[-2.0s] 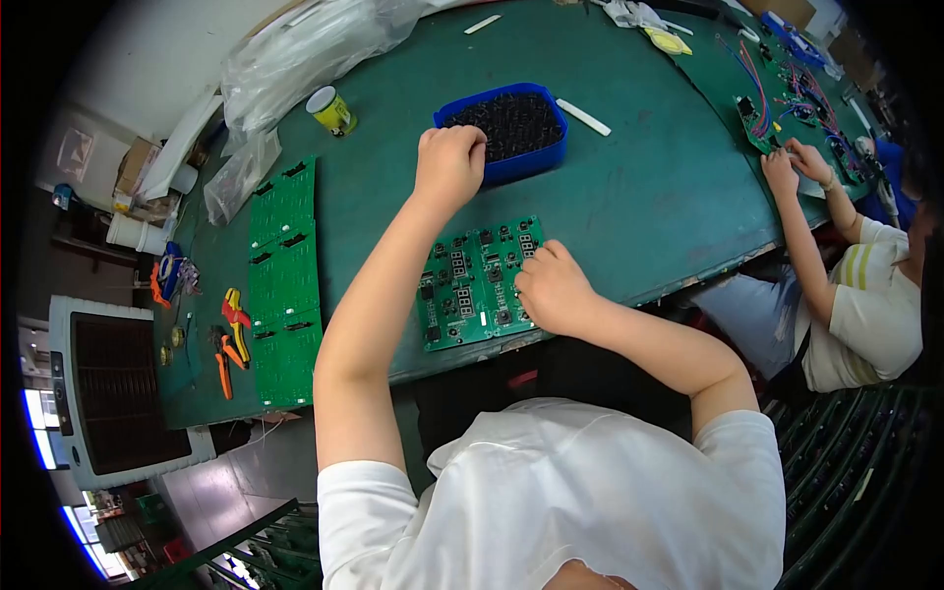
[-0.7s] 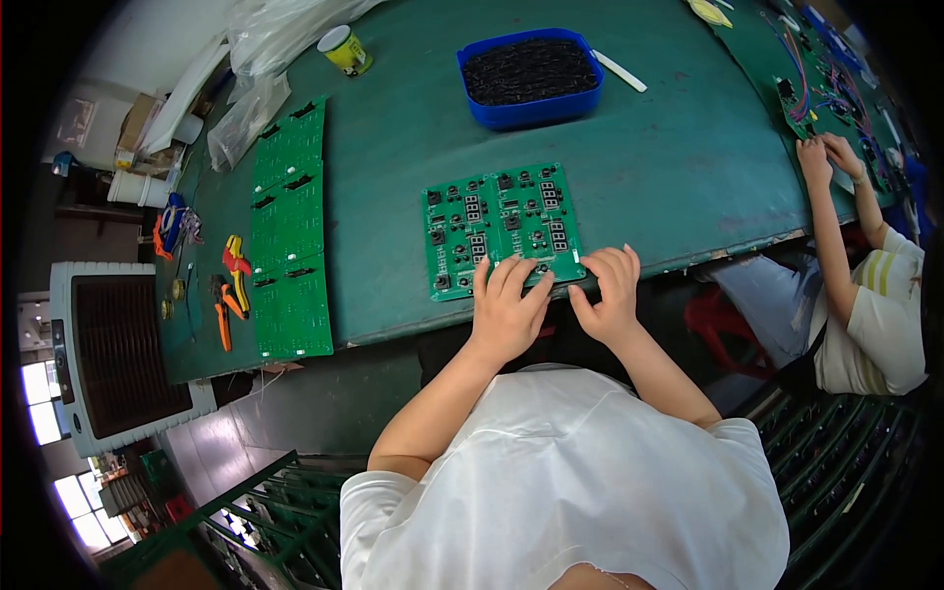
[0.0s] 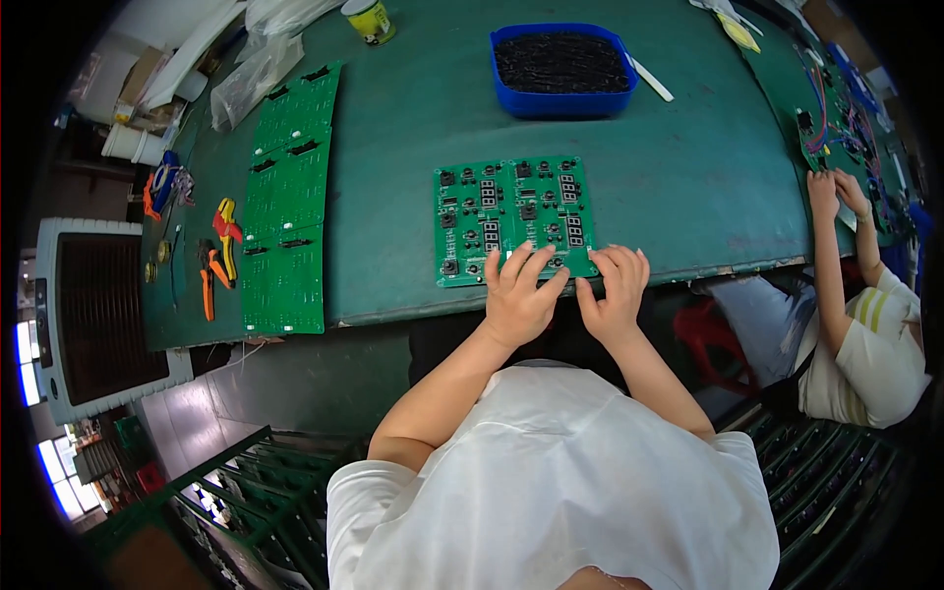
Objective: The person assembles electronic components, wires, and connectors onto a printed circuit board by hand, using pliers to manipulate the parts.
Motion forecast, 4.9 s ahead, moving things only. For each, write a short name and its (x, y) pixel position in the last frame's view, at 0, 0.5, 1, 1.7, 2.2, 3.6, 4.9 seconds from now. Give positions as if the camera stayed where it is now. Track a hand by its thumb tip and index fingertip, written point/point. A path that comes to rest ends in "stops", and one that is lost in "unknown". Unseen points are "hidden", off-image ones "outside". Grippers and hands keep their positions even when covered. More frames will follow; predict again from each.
left hand: (552, 283)/(564, 274) (555, 293)/(565, 285) (420, 269)/(422, 274) (422, 283)/(426, 292) (616, 363)/(613, 358) (691, 384)/(731, 332) (676, 405)/(718, 362)
right hand: (583, 281)/(593, 254) (585, 279)/(596, 255) (603, 263)/(605, 258) (698, 255)/(673, 258) (787, 279)/(781, 277) (788, 310)/(790, 292) unknown

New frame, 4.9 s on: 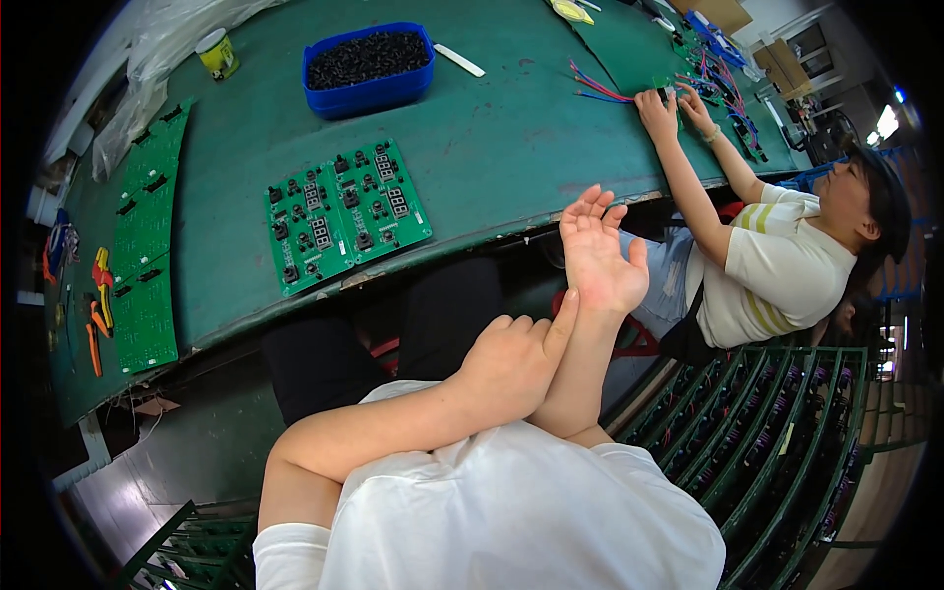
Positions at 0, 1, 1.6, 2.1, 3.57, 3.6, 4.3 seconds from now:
left hand: (538, 358)/(567, 294) (497, 355)/(497, 332) unknown

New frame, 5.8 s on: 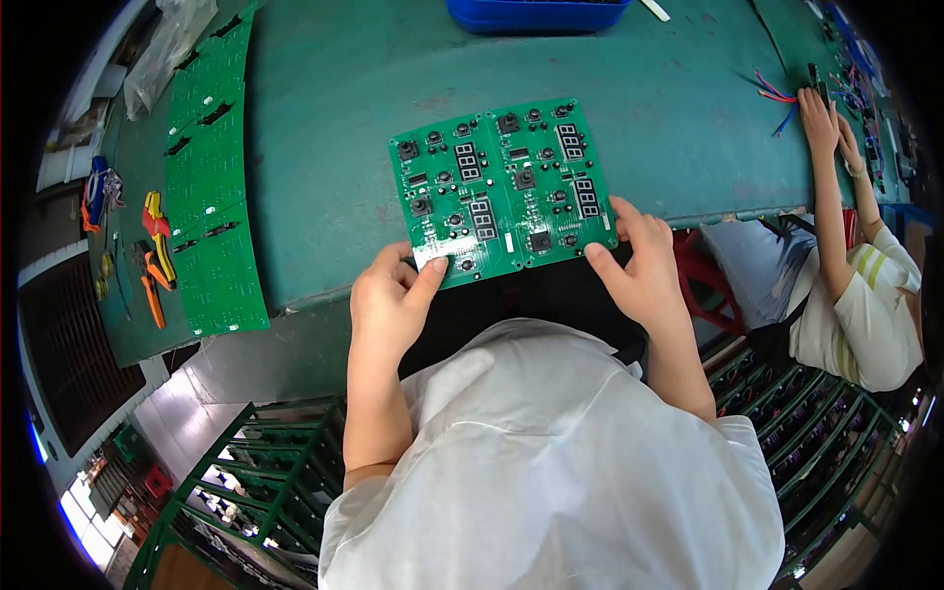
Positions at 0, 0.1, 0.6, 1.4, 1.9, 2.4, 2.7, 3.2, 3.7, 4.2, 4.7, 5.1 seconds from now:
left hand: (438, 264)/(415, 255) (438, 263)/(416, 254) (432, 264)/(419, 252) (439, 268)/(416, 252) (444, 268)/(418, 250) (437, 270)/(414, 247) (427, 273)/(404, 249) (448, 277)/(417, 254) (444, 274)/(413, 252) (434, 271)/(412, 250) (413, 246)/(407, 244) (384, 242)/(386, 235)
right hand: (593, 248)/(613, 205) (586, 253)/(615, 203) (585, 257)/(614, 201) (606, 231)/(611, 208) (618, 221)/(614, 206) (616, 229)/(617, 211) (610, 230)/(608, 212) (621, 234)/(618, 215) (617, 230)/(615, 211) (615, 233)/(612, 213) (602, 226)/(599, 211) (593, 222)/(592, 206)

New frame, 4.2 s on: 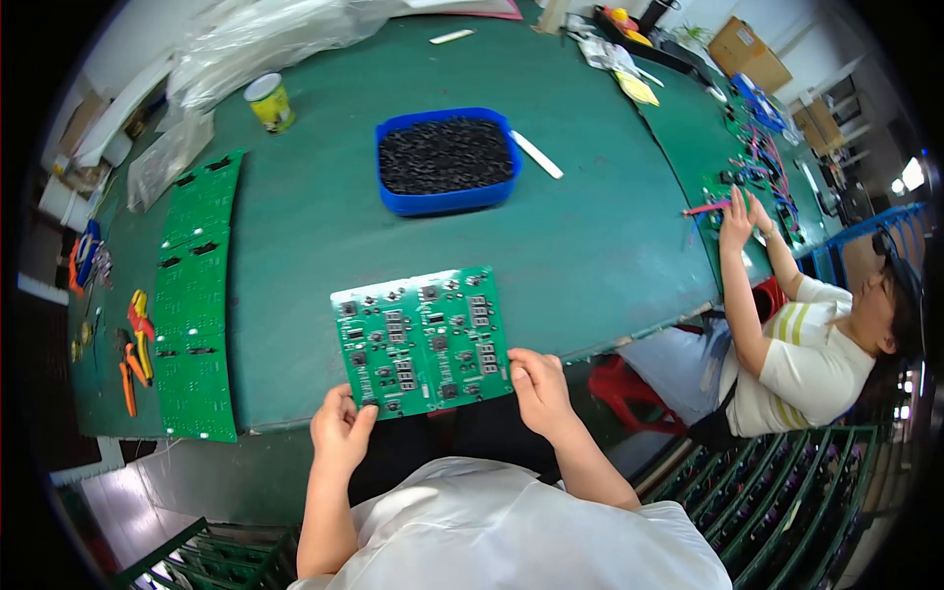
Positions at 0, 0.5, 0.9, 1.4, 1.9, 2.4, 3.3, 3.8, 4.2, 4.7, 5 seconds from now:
left hand: (372, 411)/(354, 393) (355, 390)/(350, 388) (332, 385)/(334, 380) (332, 385)/(326, 378) (338, 385)/(330, 382) (331, 394)/(326, 398) (359, 395)/(357, 394) (360, 392)/(346, 386) (374, 395)/(344, 375) (375, 393)/(347, 379) (376, 393)/(354, 395)
right hand: (516, 372)/(513, 356) (504, 368)/(503, 356) (497, 366)/(497, 352) (496, 360)/(500, 359) (497, 356)/(502, 358) (495, 366)/(500, 367) (562, 331)/(560, 335) (525, 339)/(528, 337) (490, 292)/(502, 299) (503, 296)/(506, 298) (504, 295)/(506, 297)

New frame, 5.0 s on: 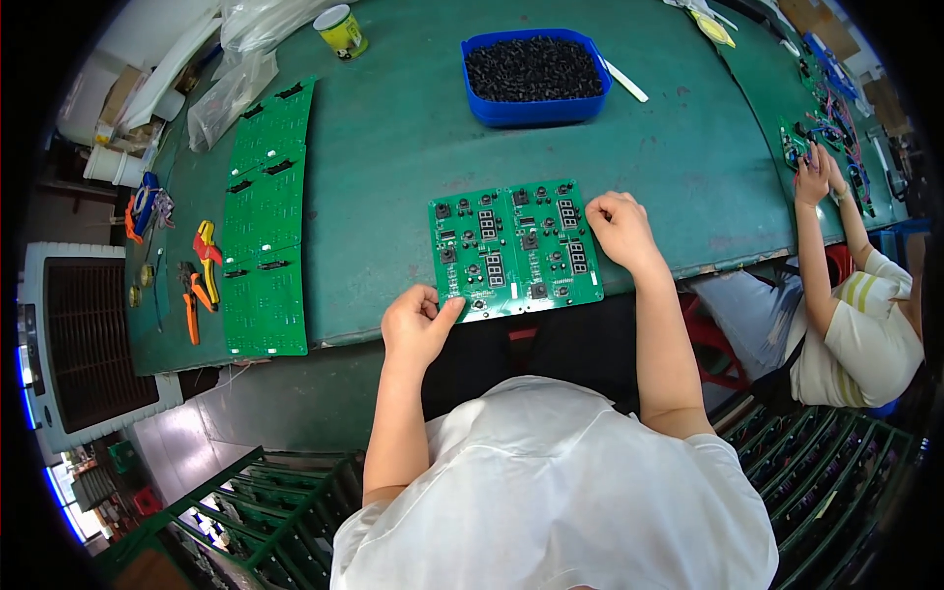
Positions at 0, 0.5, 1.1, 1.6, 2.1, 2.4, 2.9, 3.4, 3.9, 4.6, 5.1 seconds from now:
left hand: (459, 303)/(436, 305) (452, 308)/(433, 306) (454, 315)/(432, 310) (457, 317)/(433, 312) (461, 321)/(434, 316) (460, 321)/(435, 315) (457, 322)/(429, 320) (444, 307)/(428, 311) (421, 297)/(411, 306) (418, 289)/(401, 293) (449, 289)/(418, 298)
right hand: (593, 211)/(594, 214) (597, 220)/(594, 222) (605, 228)/(598, 226) (605, 226)/(598, 226) (606, 226)/(599, 228) (605, 224)/(599, 227) (599, 229)/(595, 230) (595, 229)/(585, 224) (620, 273)/(614, 267) (612, 252)/(604, 253) (626, 254)/(618, 253)

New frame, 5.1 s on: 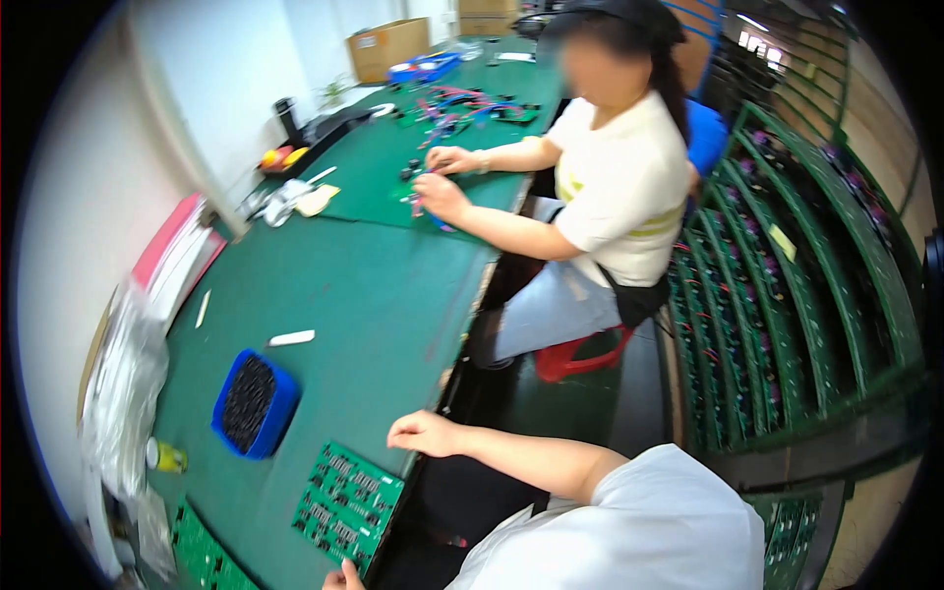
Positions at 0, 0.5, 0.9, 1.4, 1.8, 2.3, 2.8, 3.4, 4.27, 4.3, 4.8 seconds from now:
green circuit board panel with digit displays: (347, 509) (347, 509) (347, 509) (347, 509) (347, 509) (347, 509) (344, 508) (334, 531) (330, 534) (330, 535) (324, 538)
left hand: (345, 562)/(347, 577) (353, 565)/(355, 580) (353, 565)/(354, 576) (352, 566)/(355, 579) (359, 573)/(361, 583) (368, 572)/(370, 587) (358, 561)/(369, 575) (376, 573)/(379, 568) (368, 578)/(371, 570) (368, 578)/(370, 571) outside
right hand: (392, 444)/(391, 447) (399, 445)/(395, 451) (399, 445)/(395, 450) (400, 442)/(394, 447) (400, 452)/(397, 455) (403, 443)/(404, 442) (392, 488)/(384, 472) (404, 538)/(364, 521) (408, 538)/(368, 524) (408, 537)/(368, 524) (419, 506)/(382, 490)

